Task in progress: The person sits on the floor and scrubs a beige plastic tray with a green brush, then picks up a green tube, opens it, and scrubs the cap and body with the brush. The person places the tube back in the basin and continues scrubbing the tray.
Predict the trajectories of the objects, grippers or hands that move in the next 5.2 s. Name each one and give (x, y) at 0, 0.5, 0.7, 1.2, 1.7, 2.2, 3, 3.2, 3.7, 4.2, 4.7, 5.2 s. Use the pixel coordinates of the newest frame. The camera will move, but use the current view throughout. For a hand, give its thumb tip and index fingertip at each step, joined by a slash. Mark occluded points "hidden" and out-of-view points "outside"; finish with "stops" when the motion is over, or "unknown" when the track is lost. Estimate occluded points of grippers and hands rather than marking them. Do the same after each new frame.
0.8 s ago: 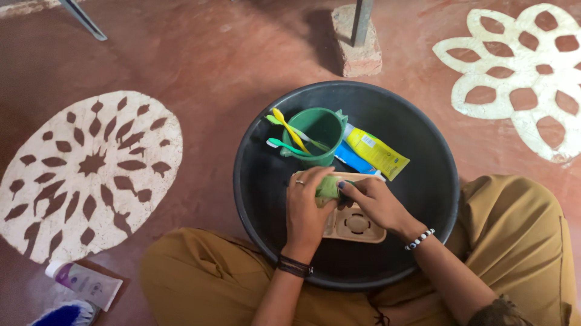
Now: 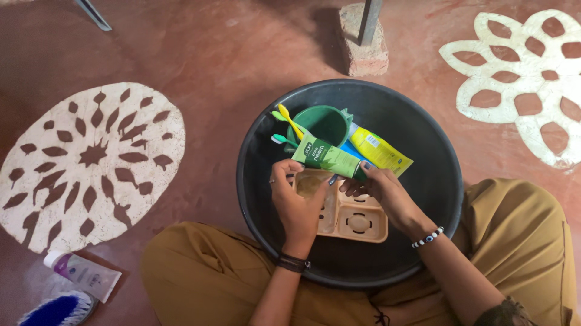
green neem face wash tube: (330, 159) (333, 152) (334, 152) (335, 150) (332, 151) (311, 163) (319, 170) (328, 174) (349, 189) (341, 193) (342, 194) (327, 194)
left hand: (331, 179)/(300, 168) (310, 177)/(310, 164) (311, 177)/(312, 163) (306, 173)/(314, 166) (306, 170)/(311, 191) (319, 169)/(318, 157) (326, 170)/(325, 166) (331, 170)/(328, 170) (343, 178)/(349, 181) (345, 181)/(352, 186) (328, 177)/(343, 190) (323, 177)/(328, 182)
right hand: (366, 163)/(345, 177) (371, 158)/(346, 170) (371, 158)/(345, 171) (371, 157)/(345, 170) (367, 162)/(343, 172) (355, 173)/(336, 192) (359, 166)/(359, 188) (352, 177)/(343, 184) (344, 199)/(339, 208) (341, 205)/(344, 215) (340, 207)/(341, 218) (372, 170)/(358, 194)

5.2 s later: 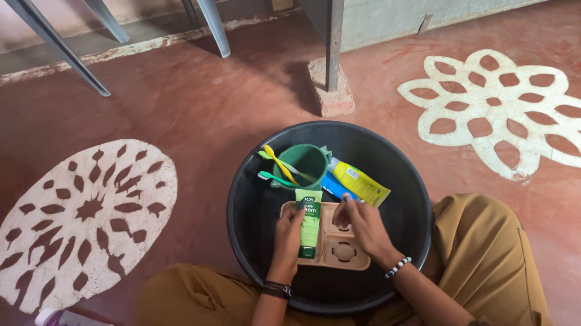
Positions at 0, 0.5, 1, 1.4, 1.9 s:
green neem face wash tube: (308, 223) (301, 222) (318, 226) (330, 231) (333, 201)
left hand: (303, 207)/(308, 212) (270, 205)/(302, 200) (308, 213)/(323, 209) (313, 205)/(331, 226) (314, 214)/(315, 209)
right hand: (347, 198)/(338, 221) (310, 244)/(309, 187) (318, 218)/(328, 166) (331, 200)/(348, 162) (377, 179)/(372, 180)

